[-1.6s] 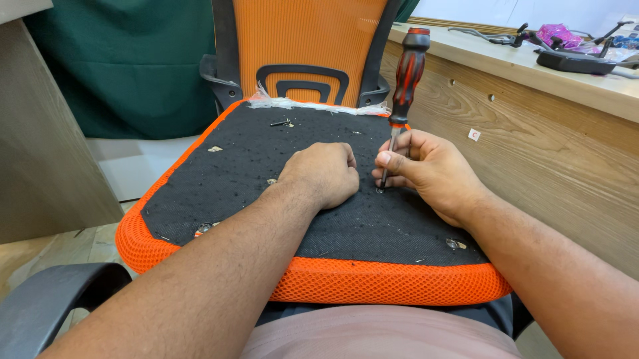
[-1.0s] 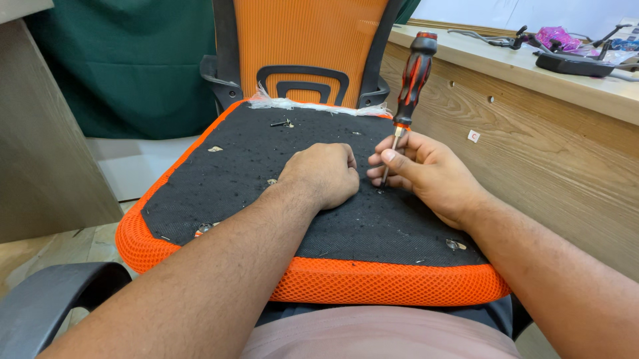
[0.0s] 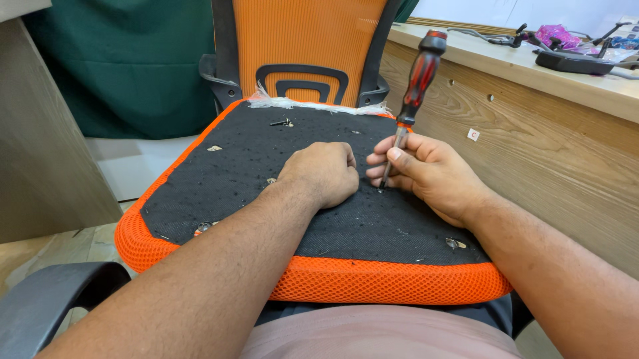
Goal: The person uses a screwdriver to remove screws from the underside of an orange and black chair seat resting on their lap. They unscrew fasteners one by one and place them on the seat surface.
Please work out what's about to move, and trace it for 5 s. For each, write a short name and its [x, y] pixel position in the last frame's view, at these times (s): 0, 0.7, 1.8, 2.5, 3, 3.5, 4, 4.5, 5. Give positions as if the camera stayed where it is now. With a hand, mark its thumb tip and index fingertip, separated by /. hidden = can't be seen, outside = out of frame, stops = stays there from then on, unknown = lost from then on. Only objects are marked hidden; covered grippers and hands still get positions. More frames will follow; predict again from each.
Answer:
red and black screwdriver: [412, 101] [414, 103] [409, 101] [436, 98] [414, 97] [367, 88] [362, 103] [350, 79] [367, 89]
orange and black chair seat: [304, 197] [304, 197] [304, 197] [310, 192] [326, 188] [324, 188] [323, 191] [325, 188] [330, 192]
left hand: [345, 176]/[347, 172] [345, 176]/[346, 172] [334, 170]/[339, 172] [220, 157]/[217, 160] [248, 169]/[248, 168] [286, 161]/[289, 153] [305, 174]/[298, 169] [311, 179]/[299, 171] [307, 176]/[309, 171]
right hand: [391, 149]/[377, 151] [384, 154]/[379, 155] [390, 155]/[380, 154] [415, 133]/[411, 140] [409, 135]/[403, 139] [363, 131]/[353, 122] [357, 142]/[351, 137] [343, 114]/[338, 110] [356, 126]/[353, 118]

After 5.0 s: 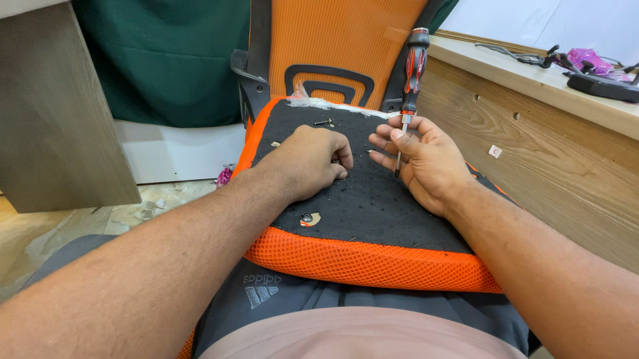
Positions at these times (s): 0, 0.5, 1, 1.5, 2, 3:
red and black screwdriver: [410, 95] [409, 94] [407, 95] [403, 96] [402, 96] [395, 105]
left hand: [343, 174]/[345, 169] [352, 177]/[344, 174] [346, 171]/[347, 170] [334, 173]/[339, 178] [339, 169]/[344, 161] [373, 188]/[356, 173]

